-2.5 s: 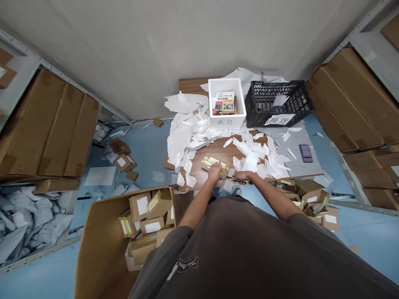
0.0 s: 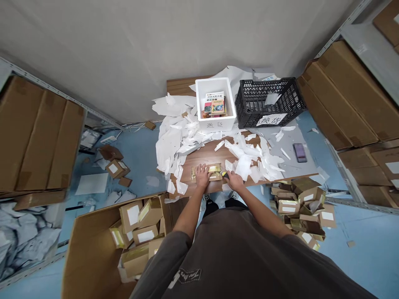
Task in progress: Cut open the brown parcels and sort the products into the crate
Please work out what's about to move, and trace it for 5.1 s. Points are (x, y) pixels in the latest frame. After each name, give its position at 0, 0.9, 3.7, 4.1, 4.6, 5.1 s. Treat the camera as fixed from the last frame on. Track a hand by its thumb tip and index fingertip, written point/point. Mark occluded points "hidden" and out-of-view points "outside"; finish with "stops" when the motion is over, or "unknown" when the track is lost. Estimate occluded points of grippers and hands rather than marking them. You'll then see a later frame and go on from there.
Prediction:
small brown cardboard parcel with yellow tape: (208, 173) (209, 172) (200, 173) (202, 173) (203, 173) (194, 172)
yellow and black utility knife: (226, 175) (226, 175) (252, 171) stops
green product box with pink picture: hidden hidden (200, 173) (199, 171) (194, 169) (189, 168)
left hand: (211, 173)/(209, 166) (212, 171)/(210, 166) (193, 177)/(195, 172) (200, 187)/(198, 183) (205, 189)/(199, 181) (196, 187)/(182, 176)
right hand: (226, 177)/(227, 173) (225, 178)/(227, 174) (211, 175)/(213, 172) (202, 177)/(200, 171) unknown

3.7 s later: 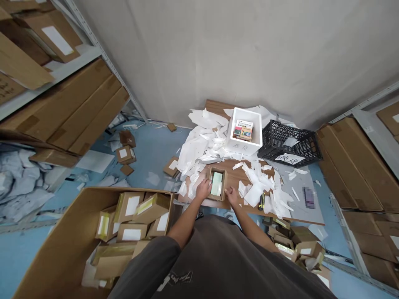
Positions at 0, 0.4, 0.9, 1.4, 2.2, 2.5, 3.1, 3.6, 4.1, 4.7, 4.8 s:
small brown cardboard parcel with yellow tape: (216, 184) (218, 184) (218, 185) (211, 181) (207, 180) stops
green product box with pink picture: (216, 184) (216, 182) (213, 178) (209, 175) (236, 183) (236, 187) (236, 185) (242, 186) stops
left hand: (209, 185)/(212, 181) (213, 197)/(211, 193) (216, 201)/(212, 191) (210, 196)/(199, 181) (203, 193)/(193, 180) (217, 198)/(217, 193) (235, 199)/(228, 187) (239, 192)/(244, 180) (241, 177)/(239, 168) (243, 182)/(242, 178) (242, 182)/(242, 177)
right hand: (227, 190)/(228, 187) (217, 188)/(216, 182) unknown

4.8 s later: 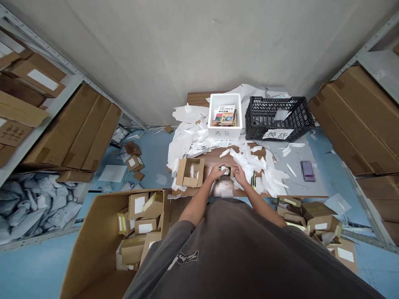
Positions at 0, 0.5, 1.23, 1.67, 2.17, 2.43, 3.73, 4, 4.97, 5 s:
pale green can-shaped cup: hidden (225, 171) (224, 170) (228, 162) (235, 156) (243, 156) (245, 155) (239, 153) (229, 153) (230, 152)
left hand: (225, 169)/(226, 165) (222, 177)/(225, 166) (229, 180)/(226, 165) unknown
right hand: (232, 171)/(231, 166) (231, 174)/(230, 167) (227, 176)/(223, 167) (233, 162)/(234, 152) (238, 150)/(241, 139) (242, 162)/(244, 146) (241, 167)/(248, 146) (234, 165)/(244, 145) (227, 165)/(236, 143) (227, 165)/(236, 143)

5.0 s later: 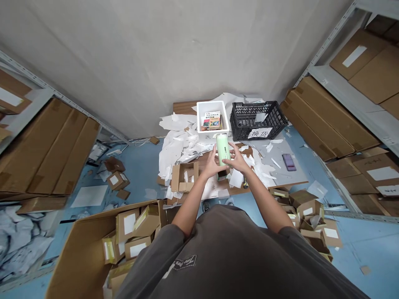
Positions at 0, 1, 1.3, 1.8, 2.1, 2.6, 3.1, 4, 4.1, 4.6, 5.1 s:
green product box with pink picture: (223, 174) (223, 174) (223, 174) (223, 174) (223, 175) (224, 175) (220, 174) (221, 173) (222, 173) (221, 174) (218, 166)
pale green can-shaped cup: (223, 149) (226, 152) (226, 156) (224, 162) (222, 165) (224, 174) hidden hidden hidden hidden hidden
left hand: (229, 168)/(215, 143) (232, 170)/(220, 146) (223, 158)/(217, 142) (224, 162)/(225, 151) (222, 166)/(224, 156) (224, 180)/(227, 172) (221, 173)/(218, 168) (222, 179)/(221, 173) (222, 178)/(221, 173) (221, 179)/(221, 171) (221, 177)/(213, 164)
right hand: (223, 161)/(228, 142) (225, 163)/(229, 144) (224, 167)/(228, 149) (230, 171)/(229, 160) unknown

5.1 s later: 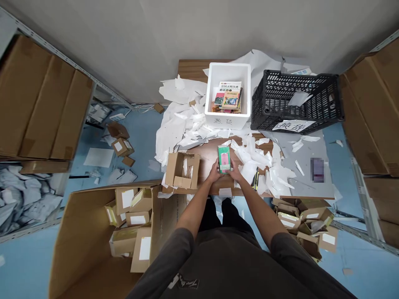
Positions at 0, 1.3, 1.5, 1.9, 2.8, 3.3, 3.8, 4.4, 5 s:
small brown cardboard parcel with yellow tape: (183, 171) (183, 171) (183, 171) (183, 171) (183, 171) (183, 171) (187, 174) (271, 178) (398, 292)
green product box with pink picture: (224, 159) (263, 124) (282, 115) (272, 93) (272, 101) stops
left hand: (226, 174)/(219, 156) (266, 148)/(261, 121) (292, 134)/(286, 109) (286, 102)/(280, 84) (209, 156)/(206, 142) (183, 188)/(183, 177) unknown
right hand: (225, 170)/(229, 156) (269, 143)/(279, 125) (293, 130)/(304, 113) (292, 99)/(294, 88) (213, 149)/(215, 137) (185, 178)/(184, 171) (192, 190)/(192, 188) (267, 207)/(266, 206) outside/(381, 296)

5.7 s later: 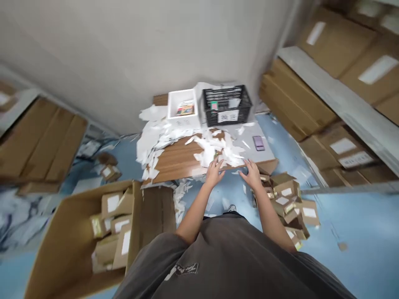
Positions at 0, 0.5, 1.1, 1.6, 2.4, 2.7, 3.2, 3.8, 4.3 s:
small brown parcel with yellow tape stripe: (125, 203) (125, 203) (125, 203) (129, 200) (131, 208) (126, 212) (101, 226) (165, 173) (185, 161)
left hand: (224, 172)/(224, 161) (129, 220)/(116, 214) (119, 234)/(107, 231) (133, 206)/(126, 203) (130, 218)/(120, 213) (131, 223)/(115, 215) (105, 240)/(85, 229) (155, 183)/(157, 167) (186, 178)/(184, 164)
right hand: (240, 171)/(242, 160) (140, 200)/(132, 188) (118, 206)/(111, 200) (134, 199)/(129, 194) (140, 200)/(127, 204) (134, 203)/(118, 212) (120, 215)/(94, 221) (176, 177)/(166, 166) (186, 169)/(190, 160)

